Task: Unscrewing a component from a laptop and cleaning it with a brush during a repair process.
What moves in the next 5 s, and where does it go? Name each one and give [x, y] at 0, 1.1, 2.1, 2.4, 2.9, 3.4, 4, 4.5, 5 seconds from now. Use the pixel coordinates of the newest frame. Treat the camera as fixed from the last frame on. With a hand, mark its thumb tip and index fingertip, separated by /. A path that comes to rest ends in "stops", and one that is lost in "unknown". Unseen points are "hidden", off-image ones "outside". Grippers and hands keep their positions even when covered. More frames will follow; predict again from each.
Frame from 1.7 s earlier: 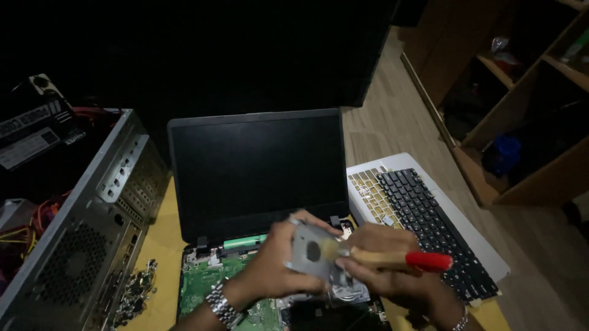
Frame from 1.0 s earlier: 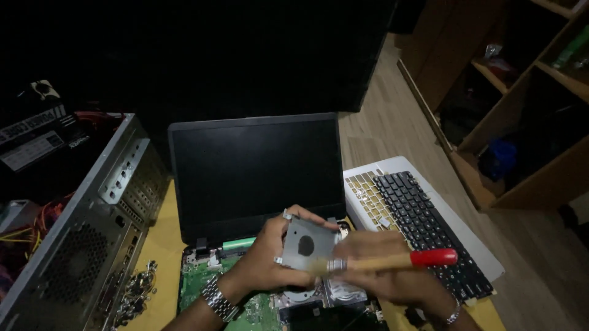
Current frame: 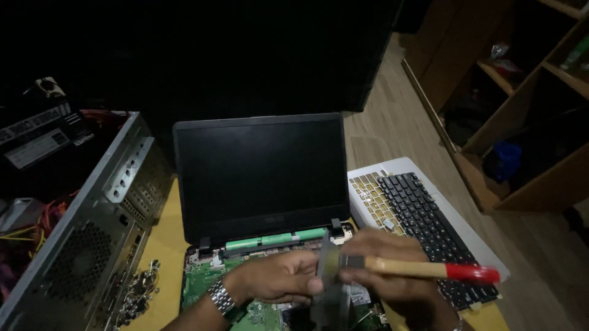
silver metal drive bracket: [330, 283] [331, 275] [333, 270] [338, 275] [331, 269] [336, 279] [335, 270] [336, 267] [331, 268]
wooden brush with red tip: [410, 268] [409, 274] [398, 276] [404, 275] [403, 273] [405, 273] [410, 284] [411, 286] [403, 267]
left hand: [318, 280]/[341, 275] [320, 289]/[345, 246] [341, 297]/[344, 230] [344, 301]/[351, 237] [343, 295]/[350, 241] [340, 307]/[349, 258] [340, 307]/[345, 261] [340, 308]/[348, 259] [339, 303]/[351, 245]
right hand: [343, 278]/[342, 278] [355, 264]/[348, 260] [324, 238]/[324, 237] [385, 283]/[377, 284] [342, 248]/[342, 242] [430, 267]/[423, 271] [358, 267]/[351, 263] [423, 278]/[411, 283] [353, 261]/[350, 258]

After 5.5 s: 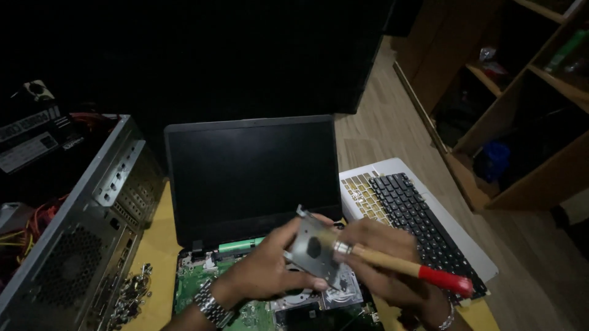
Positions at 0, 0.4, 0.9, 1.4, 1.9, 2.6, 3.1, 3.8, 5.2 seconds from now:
silver metal drive bracket: [314, 249] [312, 243] [310, 238] [308, 238] [313, 244] [293, 217] [313, 232] [309, 230] [316, 264]
wooden brush with red tip: [394, 264] [398, 249] [409, 237] [398, 233] [411, 231] [370, 267] [382, 241] [393, 244] [387, 255]
left hand: [323, 283]/[331, 225] [326, 277]/[329, 218] [326, 274]/[324, 212] [331, 272]/[324, 210] [329, 273]/[328, 211] [315, 233]/[294, 210] [305, 266]/[326, 211] [316, 266]/[316, 203] [327, 303]/[333, 247]
right hand: [337, 256]/[336, 247] [341, 246]/[342, 247] [355, 236]/[355, 233] [355, 232]/[353, 231] [359, 227]/[357, 225] [329, 247]/[326, 232] [357, 247]/[352, 252] [345, 256]/[347, 247] [335, 268]/[333, 262]

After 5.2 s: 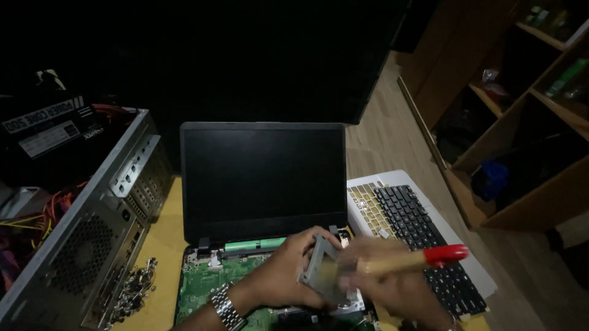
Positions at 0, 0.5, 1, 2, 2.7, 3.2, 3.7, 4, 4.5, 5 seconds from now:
silver metal drive bracket: [323, 268] [318, 269] [323, 269] [313, 249] [322, 265] [317, 268] [317, 262] [316, 257] [316, 251] [308, 230]
wooden brush with red tip: [392, 263] [388, 275] [378, 292] [391, 249] [394, 279] [397, 257] [394, 244] [391, 245] [390, 249] [393, 255]
left hand: [333, 306]/[340, 252] [335, 307]/[339, 258] [334, 304]/[339, 250] [331, 264]/[313, 221] [339, 282]/[331, 234] [320, 265]/[337, 227] [313, 262]/[340, 228] [307, 266]/[339, 226] [329, 275]/[334, 223] [323, 262]/[313, 207]
right hand: [340, 273]/[338, 267] [332, 271]/[333, 266] [340, 280]/[340, 284] [338, 249]/[339, 245] [332, 263]/[332, 255] [340, 255]/[337, 246] [343, 252]/[340, 251] [341, 252]/[339, 245] [339, 245]/[337, 247] [342, 250]/[341, 245]

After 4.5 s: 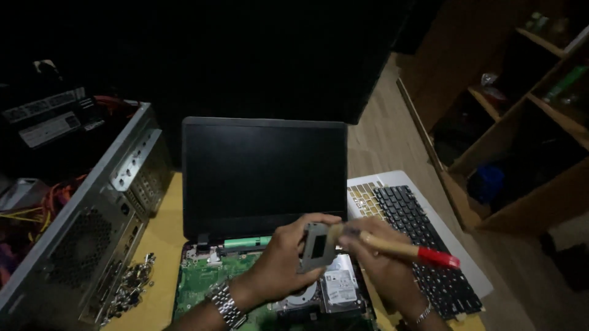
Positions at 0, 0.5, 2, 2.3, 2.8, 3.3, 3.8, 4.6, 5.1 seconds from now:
silver metal drive bracket: [318, 246] [310, 225] [321, 242] [318, 241] [315, 238] [320, 251] [318, 261] [324, 249] [323, 252]
wooden brush with red tip: [391, 246] [394, 252] [390, 251] [390, 259] [386, 261] [380, 288] [383, 264] [386, 279] [366, 297]
left hand: [331, 271]/[337, 219] [325, 258]/[315, 203] [312, 225]/[320, 231] [310, 221]/[322, 241] [307, 218]/[321, 220] [313, 224]/[344, 238] [313, 228]/[336, 255] [324, 233]/[340, 225] [327, 233]/[340, 223]
right hand: [340, 241]/[338, 243] [343, 246]/[342, 241] [339, 250]/[338, 245] [341, 251]/[343, 244] [345, 259]/[345, 243] [326, 268]/[329, 267] [337, 238]/[339, 232] [331, 262]/[338, 253] [325, 270]/[330, 269]

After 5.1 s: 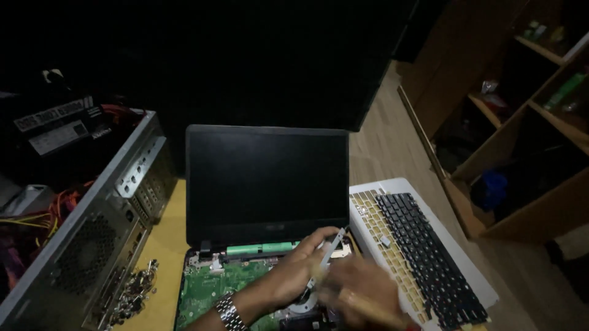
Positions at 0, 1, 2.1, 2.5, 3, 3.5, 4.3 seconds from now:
silver metal drive bracket: [325, 260] [316, 243] [320, 244] [304, 235] [309, 238] [321, 268] [313, 230]
wooden brush with red tip: [368, 306] [351, 303] [395, 264] [364, 293] [360, 301] [386, 280] [454, 266]
left hand: [328, 241]/[342, 231] [319, 237]/[326, 234] [323, 244]/[319, 224] [313, 234]/[308, 224] [318, 238]/[315, 223] [341, 283]/[341, 257] [318, 236]/[318, 222]
right hand: [327, 278]/[332, 278] [315, 282]/[323, 271] [347, 245]/[351, 243] [323, 270]/[333, 266] [321, 259]/[327, 256] [332, 263]/[334, 262] [403, 229]/[397, 223]

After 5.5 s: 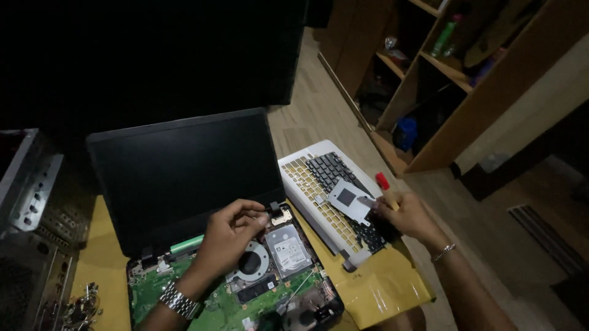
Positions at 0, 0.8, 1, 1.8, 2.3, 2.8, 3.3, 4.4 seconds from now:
wooden brush with red tip: [390, 198] hidden hidden hidden hidden hidden hidden [293, 251]
laptop hard drive: [288, 250] [288, 250] [288, 250] [288, 250] [288, 249] [282, 237] [244, 209] [249, 219]
left hand: [265, 219]/[265, 211] [244, 205]/[245, 204] [244, 208]/[246, 208] [283, 248]/[269, 237] [277, 242]/[274, 233] [269, 233]/[269, 221] [230, 198]/[235, 186] [242, 199]/[264, 191]
right hand: [374, 205]/[375, 208] [332, 320]/[334, 306] [317, 314]/[316, 315] outside/[312, 323] outside/[314, 323] outside/[306, 314] [319, 287]/[306, 298] [252, 266]/[247, 252]

